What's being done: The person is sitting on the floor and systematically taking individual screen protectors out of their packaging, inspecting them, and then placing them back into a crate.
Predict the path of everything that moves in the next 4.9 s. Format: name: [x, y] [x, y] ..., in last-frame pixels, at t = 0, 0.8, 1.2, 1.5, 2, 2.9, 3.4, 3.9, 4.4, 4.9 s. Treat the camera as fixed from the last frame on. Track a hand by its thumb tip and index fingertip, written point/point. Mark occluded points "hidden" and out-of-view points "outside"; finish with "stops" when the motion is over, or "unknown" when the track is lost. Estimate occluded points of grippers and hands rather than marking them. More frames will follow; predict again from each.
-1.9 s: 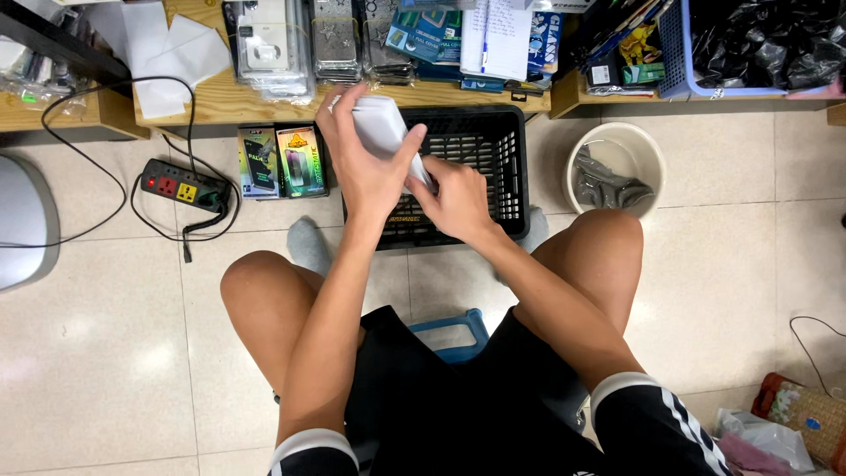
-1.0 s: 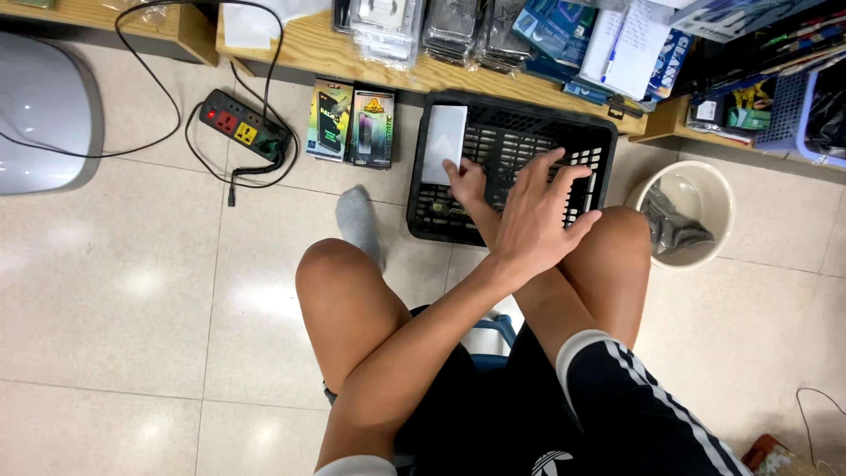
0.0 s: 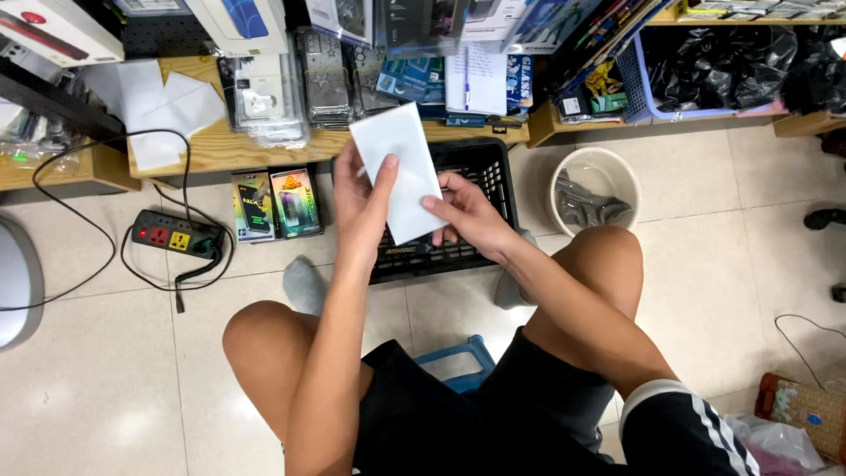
white paper sleeve: [399, 173] [449, 181] [443, 176] [481, 205] [479, 241] [438, 185] [426, 171] [429, 169] [432, 173] [428, 165]
black Super Glass screen protector: hidden [428, 125] [421, 116] [495, 156] [519, 174] [482, 182] [465, 175] [471, 171] stops
left hand: [397, 153]/[364, 135] [444, 155]/[448, 164] [439, 147]/[440, 160] [499, 187]/[488, 202] [492, 224]/[492, 228] [433, 160]/[438, 158] [434, 152]/[439, 168] [452, 170]/[440, 180] [443, 161]/[445, 176] [439, 156]/[439, 179]
right hand: [426, 201]/[422, 194] [467, 222]/[466, 231] [467, 245]/[465, 244] [538, 152]/[513, 151] [557, 137]/[543, 141] [510, 172]/[466, 176] [497, 170]/[438, 178] [500, 165]/[440, 184] [502, 171]/[441, 178] [506, 161]/[449, 182]

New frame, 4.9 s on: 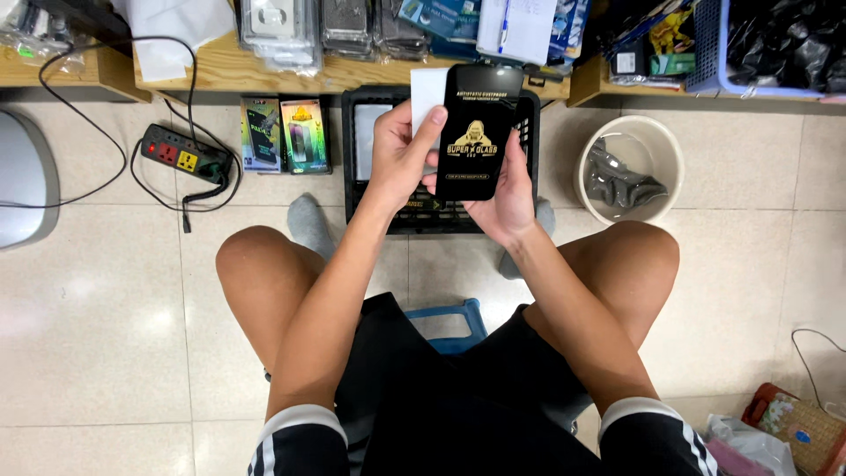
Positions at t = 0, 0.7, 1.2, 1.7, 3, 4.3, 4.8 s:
white paper sleeve: [428, 119] [446, 151] [430, 125] [425, 126] [444, 143] [476, 191] [471, 184]
black Super Glass screen protector: [477, 134] [464, 120] [461, 119] [460, 122] [559, 87] [537, 106] hidden
left hand: [442, 110]/[439, 137] [446, 129]/[457, 105] [448, 112]/[457, 92] [444, 112]/[456, 92] [454, 125]/[456, 137] [494, 177]/[489, 190] [484, 160]/[485, 167]
right hand: [519, 126]/[449, 142] [453, 157]/[488, 109] [495, 149]/[498, 120] [497, 150]/[495, 126] [546, 125]/[563, 91] [615, 117]/[563, 58] [558, 119]/[488, 144]

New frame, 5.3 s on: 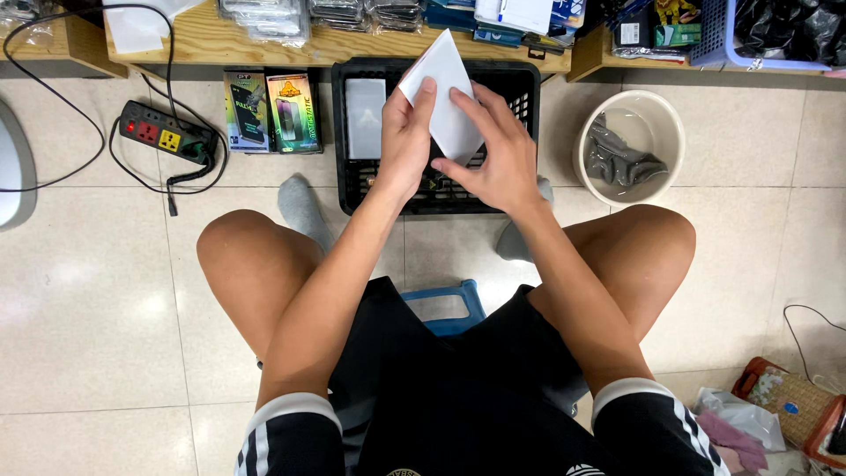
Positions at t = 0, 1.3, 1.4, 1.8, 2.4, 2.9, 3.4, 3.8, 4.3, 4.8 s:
white paper sleeve: [446, 100] [463, 134] stops
white paper sleeve: hidden hidden hidden [374, 115] [388, 116] [434, 119] [493, 129] [488, 146] [447, 131] [442, 79]
black Super Glass screen protector: hidden hidden hidden hidden hidden hidden hidden [545, 87] [613, 59] [490, 102]
left hand: [429, 82]/[439, 66] [461, 111]/[451, 93] [462, 116]/[454, 99] [460, 103]/[447, 83] [408, 75]/[331, 39] [467, 104]/[399, 63] [490, 165]/[485, 86] [508, 184]/[494, 89] [465, 115]/[417, 58] [437, 76]/[451, 78]
right hand: [433, 160]/[456, 94] [363, 138]/[389, 134] [365, 143]/[391, 137] [378, 132]/[393, 133] [418, 171]/[410, 134] [449, 182]/[465, 170] [524, 113]/[516, 114] [554, 122]/[553, 52] [668, 60]/[597, 9] [523, 89]/[467, 91]

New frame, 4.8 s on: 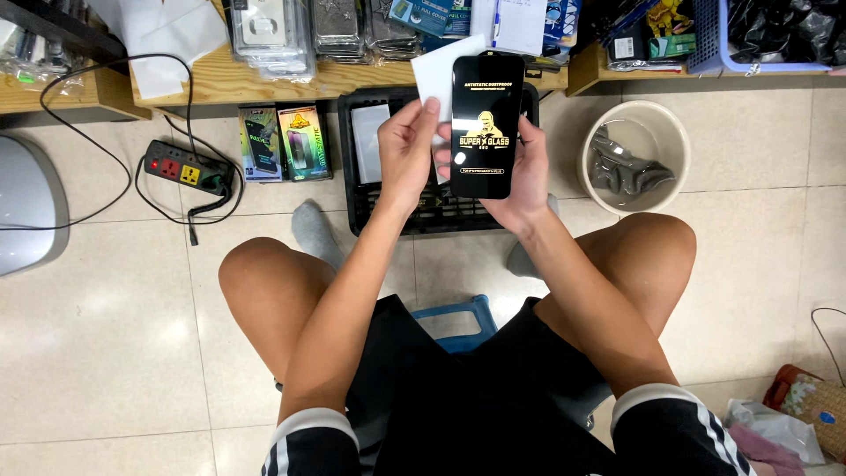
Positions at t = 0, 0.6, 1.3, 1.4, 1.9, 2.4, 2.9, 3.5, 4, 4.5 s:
white paper sleeve: [439, 106] [433, 102] [411, 80] [411, 79] [423, 80] [443, 87] [442, 125] [417, 102] [422, 110] [429, 117]
black Super Glass screen protector: [485, 126] [480, 125] [461, 107] [462, 107] [473, 109] [505, 97] [466, 97] [456, 96] [460, 105] [467, 114]
left hand: [434, 104]/[448, 104] [450, 114]/[455, 128] [426, 93]/[427, 120] [428, 94]/[433, 111] [441, 98]/[444, 112] [412, 88]/[434, 84] [452, 112]/[462, 84] [438, 99]/[445, 81] [442, 105]/[451, 85] [448, 111]/[457, 88]
right hand: [516, 112]/[463, 117] [515, 104]/[460, 122] [495, 122]/[433, 125] [497, 122]/[436, 124] [508, 119]/[442, 127] [540, 125]/[487, 116] [454, 150]/[505, 89] [466, 144]/[490, 101] [499, 131]/[489, 116] [511, 124]/[499, 135]

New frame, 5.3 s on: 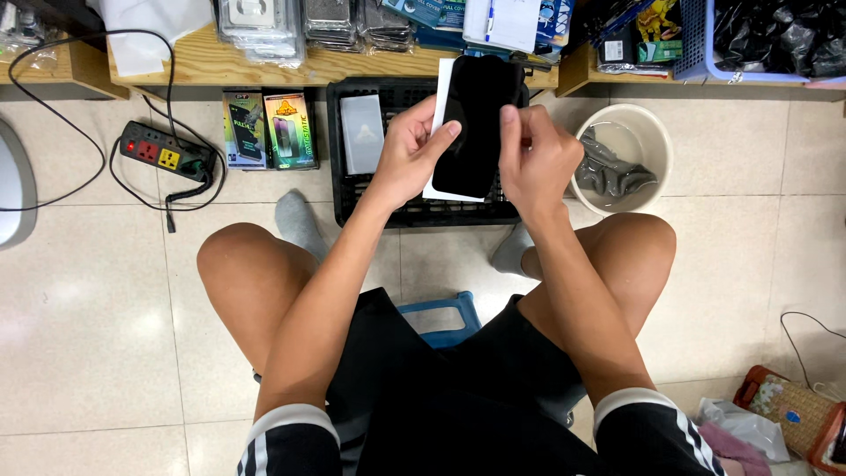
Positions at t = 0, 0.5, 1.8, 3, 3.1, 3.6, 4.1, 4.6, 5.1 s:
white paper sleeve: [440, 122] [463, 131] [488, 138] [501, 135] [501, 133] [445, 99] [482, 126] [523, 144] [548, 173]
black Super Glass screen protector: [475, 127] [485, 139] [494, 163] [493, 165] [494, 165] [475, 113] [549, 60] [595, 78] [562, 90]
left hand: [456, 124]/[467, 116] [470, 133]/[483, 117] [482, 154]/[497, 136] [488, 153]/[506, 133] [490, 151]/[509, 128] [458, 116]/[446, 90] [457, 111]/[460, 126] [492, 155]/[464, 172] [507, 177]/[492, 190]
right hand: [514, 107]/[512, 135] [513, 102]/[534, 83] [486, 115]/[519, 99] [510, 106]/[515, 109] [525, 102]/[520, 112] [467, 139]/[495, 104] [529, 110]/[547, 73] [643, 88]/[560, 49] [607, 91]/[535, 68]

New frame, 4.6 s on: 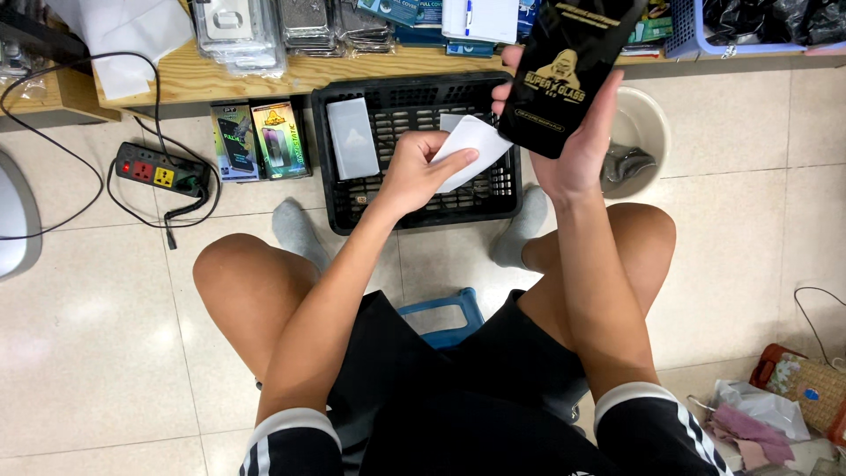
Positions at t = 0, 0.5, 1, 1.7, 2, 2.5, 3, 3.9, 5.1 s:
white paper sleeve: [468, 152] [475, 190] [469, 188] [421, 118] [448, 136] stops
black Super Glass screen protector: [566, 69] [534, 83] [507, 115] hidden hidden hidden hidden hidden hidden
white paper sleeve: hidden hidden hidden hidden hidden hidden hidden [350, 110] [432, 135]
left hand: [474, 153]/[446, 172] [488, 174]/[475, 189] [480, 165]/[467, 183] [415, 115]/[388, 83] [447, 131]/[425, 100] [505, 217]/[506, 209] [494, 192]/[493, 181] [417, 122]/[402, 93] [465, 151]/[417, 84]
right hand: [613, 76]/[529, 41] [579, 81]/[505, 62] [606, 97]/[530, 49] [421, 168]/[433, 114] [448, 177]/[467, 142] [439, 167]/[472, 156] [362, 162]/[381, 160] [380, 125]/[388, 122] [481, 129]/[478, 129]

